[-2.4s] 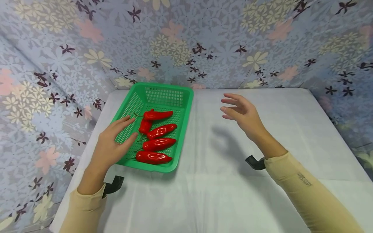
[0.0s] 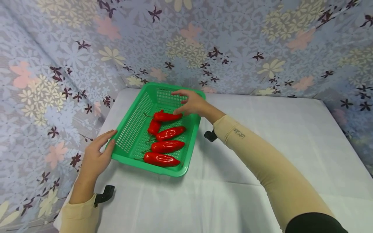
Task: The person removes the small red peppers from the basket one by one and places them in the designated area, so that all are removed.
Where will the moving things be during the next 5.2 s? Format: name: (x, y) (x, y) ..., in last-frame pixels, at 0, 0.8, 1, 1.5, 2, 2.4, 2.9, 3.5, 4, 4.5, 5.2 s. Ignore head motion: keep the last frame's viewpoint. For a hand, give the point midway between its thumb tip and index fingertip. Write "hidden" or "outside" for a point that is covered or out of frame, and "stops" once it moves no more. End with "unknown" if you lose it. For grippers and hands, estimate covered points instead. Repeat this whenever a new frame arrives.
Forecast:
red chili pepper: (167, 117) (167, 117) (165, 118) (163, 119) (160, 121) (157, 127) (157, 125) (157, 113) (168, 108) (201, 97) (256, 108)
right hand: (177, 103) (171, 110) (170, 112) (172, 114) (169, 122) (168, 126) (168, 124) (167, 115) (176, 108) (206, 98) (259, 107)

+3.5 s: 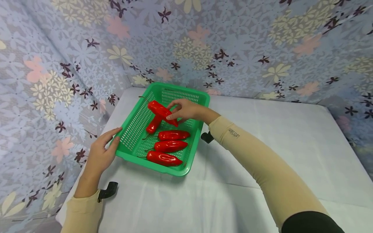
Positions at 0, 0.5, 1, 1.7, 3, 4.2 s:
red chili pepper: (163, 113) (174, 107) (207, 98) (262, 111) (268, 127) (268, 127)
right hand: (172, 115) (182, 108) (211, 99) (263, 110) (276, 103) (230, 90)

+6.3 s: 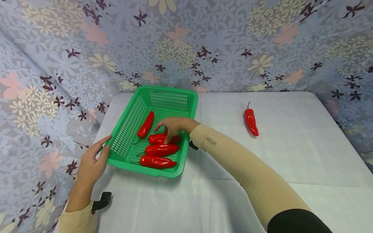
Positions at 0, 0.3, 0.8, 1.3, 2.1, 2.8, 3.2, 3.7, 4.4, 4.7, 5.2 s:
red chili pepper: (164, 139) (164, 139) (161, 132) (177, 107) (241, 103) (269, 119) (268, 123) (270, 123) (272, 120) stops
right hand: (165, 137) (165, 138) (162, 130) (179, 103) (244, 99) (273, 114) (272, 118) (273, 115) (266, 91) (243, 86) (204, 91)

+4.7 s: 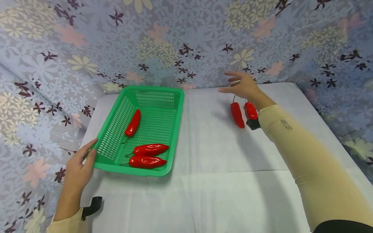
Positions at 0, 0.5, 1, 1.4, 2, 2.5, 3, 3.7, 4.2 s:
red chili pepper: (150, 150) (150, 150) (150, 150) (150, 150) (149, 150) (148, 149) (143, 134) (178, 97) (217, 106)
right hand: (226, 81) (188, 88) (155, 114) (148, 137) (149, 148) (150, 148) (147, 131) (184, 94) (222, 101)

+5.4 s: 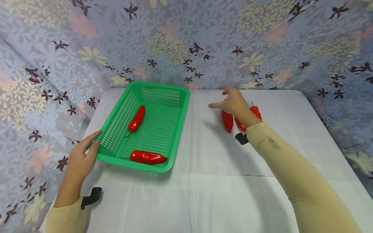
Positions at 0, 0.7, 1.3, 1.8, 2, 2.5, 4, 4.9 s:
red chili pepper: (148, 158) (148, 158) (148, 158) (148, 157) (146, 155) (142, 130) (210, 117) (205, 111)
right hand: (218, 97) (166, 106) (144, 147) (148, 156) (147, 153) (145, 125) (214, 112) (203, 99)

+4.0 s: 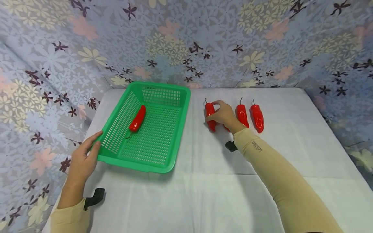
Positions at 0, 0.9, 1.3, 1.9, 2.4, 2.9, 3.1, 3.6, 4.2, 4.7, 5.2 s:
red chili pepper: (138, 119) (138, 119) (138, 119) (138, 119) (138, 119) (138, 119) (136, 117) (131, 130) (115, 123) (116, 110) (141, 95)
right hand: (215, 111) (203, 99) (176, 96) (150, 109) (140, 121) (143, 121) (142, 120) (142, 131) (128, 128) (128, 117) (148, 95)

